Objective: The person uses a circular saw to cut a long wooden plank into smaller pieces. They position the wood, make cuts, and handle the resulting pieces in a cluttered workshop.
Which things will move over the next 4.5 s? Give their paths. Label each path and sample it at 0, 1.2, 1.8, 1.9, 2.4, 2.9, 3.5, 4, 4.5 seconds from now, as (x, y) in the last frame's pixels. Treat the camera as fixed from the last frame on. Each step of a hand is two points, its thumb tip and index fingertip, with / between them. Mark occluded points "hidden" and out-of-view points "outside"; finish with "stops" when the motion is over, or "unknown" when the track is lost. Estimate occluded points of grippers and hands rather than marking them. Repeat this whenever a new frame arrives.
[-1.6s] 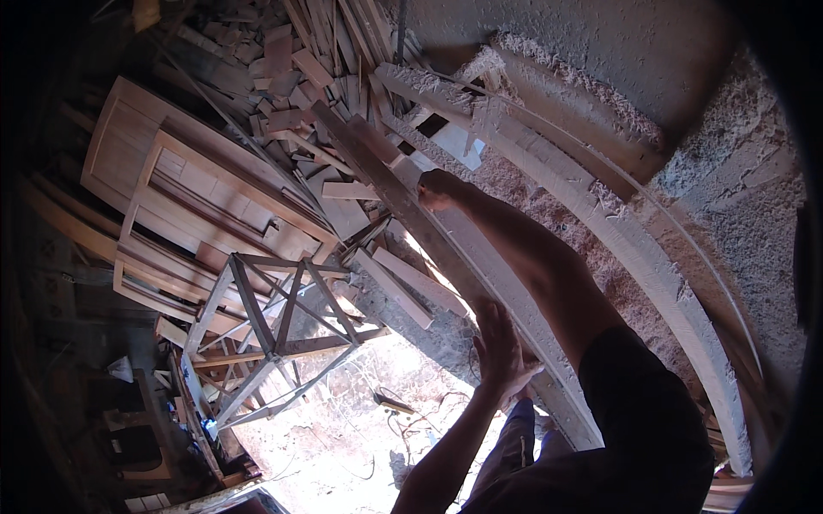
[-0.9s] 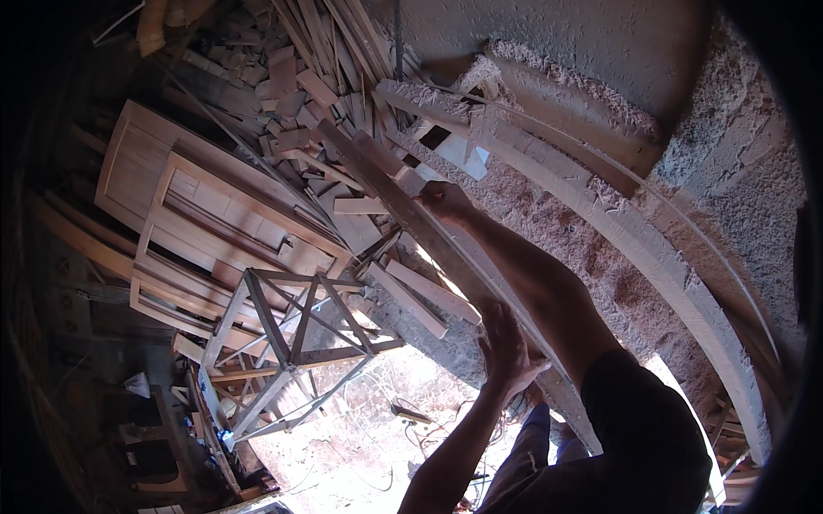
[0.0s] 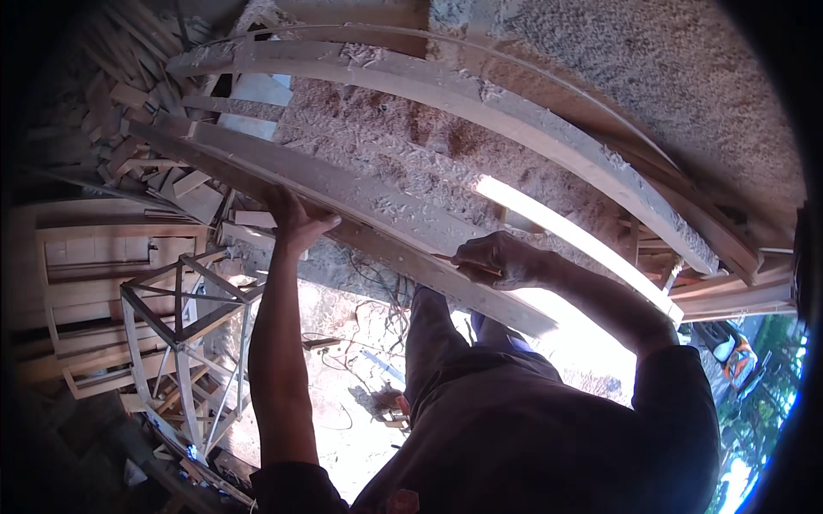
orange pencil: (458, 262) (509, 259) (590, 271) (595, 274) (597, 278) (591, 276) (581, 273) (571, 265) (583, 277)
long narrow dark wooden strip: (345, 229) (386, 232) (426, 178) (431, 180) (434, 193) (428, 193) (420, 216) (458, 252) (466, 254)
long wide wooden plank: (366, 202) (366, 202) (409, 219) (408, 216) (411, 220) (409, 223) (419, 234) (443, 255) (450, 254)
left hand: (336, 218)/(279, 185) (333, 188)/(330, 191) (412, 198)/(364, 210) (426, 213)/(376, 225) (423, 219)/(382, 209) (430, 240)/(386, 243) (365, 196)/(338, 201) (381, 184)/(330, 200) (381, 179)/(335, 199)
right hand: (468, 270)/(459, 265) (495, 316)/(501, 275) (585, 316)/(582, 285) (587, 319)/(586, 288) (590, 325)/(589, 297) (583, 324)/(581, 293) (568, 319)/(571, 286) (553, 320)/(561, 281) (569, 326)/(575, 292)

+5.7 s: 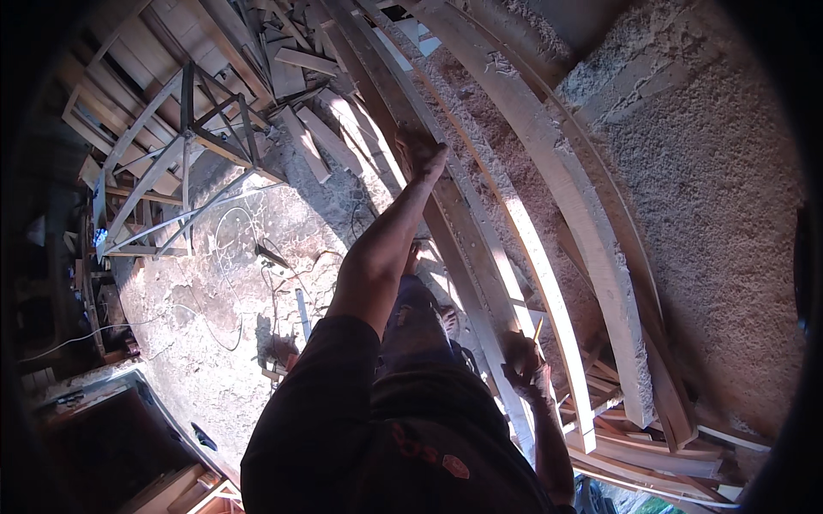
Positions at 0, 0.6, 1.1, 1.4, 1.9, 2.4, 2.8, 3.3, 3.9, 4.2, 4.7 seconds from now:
orange pencil: (538, 330) (538, 331) (537, 332) (540, 331) (538, 330) (539, 331) (541, 333) (540, 332) (542, 332) (528, 280) (387, 55)
long narrow dark wooden strip: (462, 229) (457, 209) (457, 212) (459, 219) (458, 232) (456, 227) (462, 228) (454, 204) (454, 204) (450, 198) (413, 121)
long wide wooden plank: (445, 244) (441, 227) (439, 230) (443, 236) (439, 244) (437, 241) (445, 243) (438, 222) (439, 222) (433, 213) (393, 133)
left hand: (444, 147)/(405, 130) (445, 146)/(404, 127) (439, 144)/(395, 127) (428, 130)/(402, 124) (423, 127)/(393, 121) (425, 128)/(392, 120) (450, 141)/(398, 124) (446, 140)/(402, 121) (436, 133)/(414, 130) (437, 138)/(420, 131) (447, 150)/(412, 142)
right hand: (502, 367)/(524, 337) (502, 366)/(523, 339) (502, 365)/(521, 338) (505, 368)/(524, 338) (502, 369)/(522, 336) (503, 370)/(523, 338) (508, 367)/(522, 339) (503, 368)/(522, 337) (504, 370)/(524, 340) (543, 289)/(535, 280) (399, 60)/(397, 56)

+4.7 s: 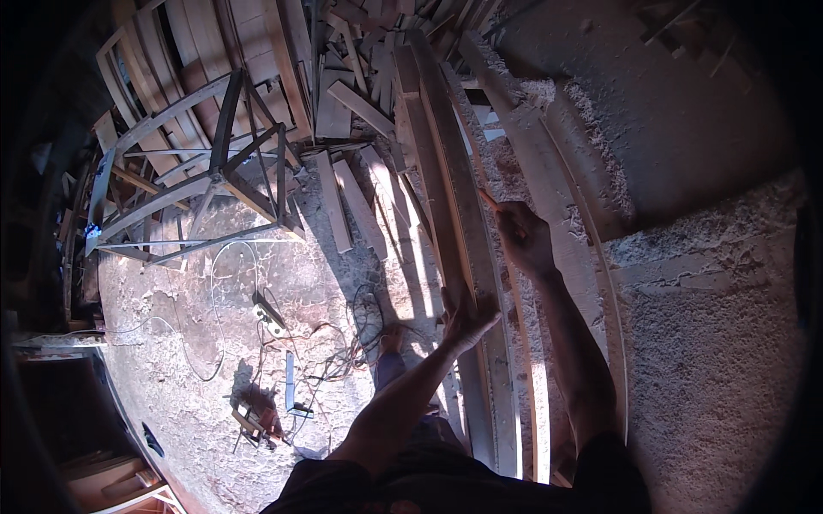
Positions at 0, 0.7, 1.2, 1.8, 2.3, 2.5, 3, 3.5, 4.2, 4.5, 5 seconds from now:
orange pencil: (490, 200) (427, 75) (453, 153) (495, 337) (473, 320) (484, 385) outside (530, 484) (548, 476) (555, 472) (570, 455)
long narrow dark wooden strip: (478, 263) (469, 196) (473, 216) (479, 284) (471, 300) (468, 306) (460, 341) (475, 353) (527, 371) (538, 363) (552, 381)
long wide wooden plank: (454, 270) (459, 226) (458, 242) (455, 290) (454, 309) (451, 315) (453, 358) (447, 346) (483, 345) (482, 347) (486, 386)
left hand: (504, 314)/(468, 281) (510, 332)/(469, 294) (506, 332)/(466, 292) (496, 313)/(457, 273) (482, 275)/(447, 238) (476, 268)/(459, 241) (473, 246)/(467, 236) (465, 246)/(439, 229) (509, 360)/(469, 331) (503, 372)/(468, 343) (506, 408)/(489, 378)
right hand: (502, 214)/(501, 207) (426, 72)/(431, 74) (433, 144)/(437, 141) (493, 363)/(498, 347) (467, 351)/(473, 335) (477, 417)/(483, 404) outside (481, 503)/(514, 487) (508, 499)/(516, 488) (526, 486)/(533, 483) (545, 470)/(560, 460)

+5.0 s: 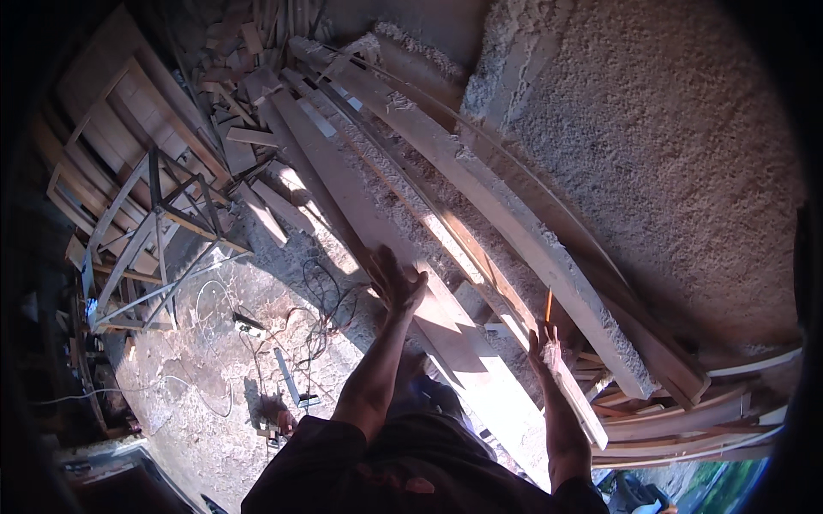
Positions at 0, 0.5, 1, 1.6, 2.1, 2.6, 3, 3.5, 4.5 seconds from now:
orange pencil: (548, 307) (576, 294) hidden hidden hidden hidden hidden hidden (581, 275)
long narrow dark wooden strip: (453, 227) (431, 228) stops
long wide wooden plank: (401, 267) (394, 271) (399, 268) (366, 219) stops
red electric hand planer: (359, 471) (359, 471) (359, 471) (359, 471) (359, 471) (359, 471) (361, 474) (363, 480) (527, 437)
left hand: (423, 273)/(382, 248) (418, 294)/(384, 270) (403, 264)/(362, 244) (393, 452)/(381, 449) (414, 488)/(397, 487) (406, 494)/(395, 492) (404, 500)/(397, 499) (390, 489)/(388, 485) (449, 335)/(421, 329)
right hand: (530, 336)/(539, 318) (586, 309)/(582, 291) (590, 293)/(588, 276) (524, 298)/(532, 268) (369, 481)/(351, 480) (370, 472)/(356, 471) (370, 476)/(356, 470) (358, 490)/(356, 469) (530, 440)/(532, 410)

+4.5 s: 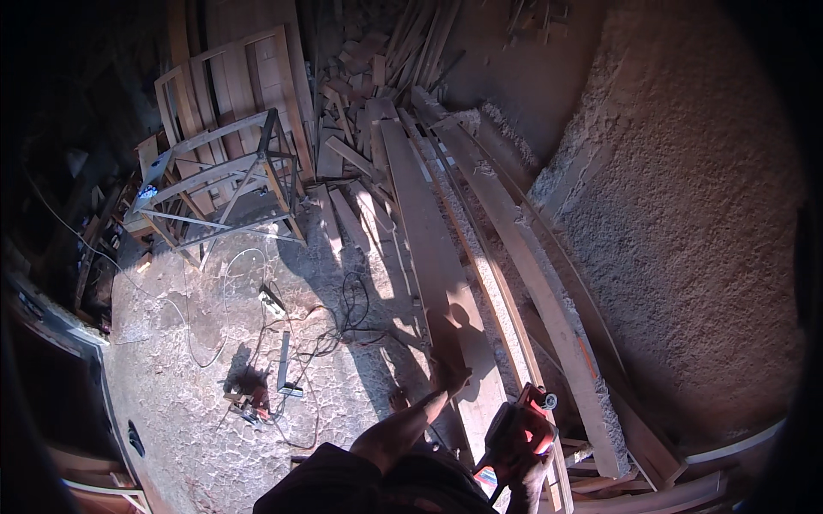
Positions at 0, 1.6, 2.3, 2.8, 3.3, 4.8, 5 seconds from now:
red electric hand planer: (518, 437) (483, 346) (431, 263) (436, 280) (402, 179) (425, 205) (447, 268)
left hand: (466, 358)/(443, 348) (438, 355)/(436, 350) (453, 391)/(457, 390) (421, 389)/(417, 390) (405, 316)/(403, 323) (363, 313)/(359, 317) (377, 333)/(376, 334)
right hand: (520, 439)/(528, 415) (485, 352)/(488, 335) (433, 243)/(431, 263) (444, 272)/(443, 292) (404, 158)/(405, 176) (427, 181)/(428, 203) (454, 257)/(451, 275)

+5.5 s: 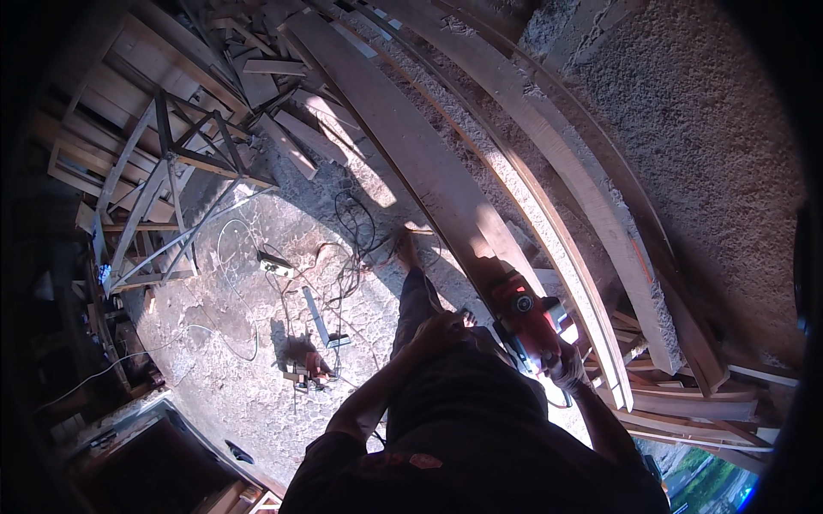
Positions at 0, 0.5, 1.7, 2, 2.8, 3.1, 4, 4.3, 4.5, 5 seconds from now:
red electric hand planer: (527, 324) (427, 160) (294, 10) (321, 46) (403, 151) (342, 80) (279, 19) (282, 22) (348, 70) (560, 336)
left hand: (466, 332)/(461, 325) (373, 249)/(390, 256) (380, 98)/(355, 105) (378, 117)/(368, 121) (430, 230)/(414, 216) (411, 149)/(383, 147) (383, 88)/(341, 102) (375, 91)/(343, 104) (385, 199)/(393, 203) (504, 266)/(454, 257)
right hand: (541, 351)/(541, 335) (412, 138)/(419, 149) outside/(287, 3) (310, 18)/(323, 37) (412, 146)/(421, 168) (338, 58)/(351, 79) outside/(279, 9) (281, 10)/(291, 22) (360, 66)/(370, 91) (573, 350)/(566, 339)

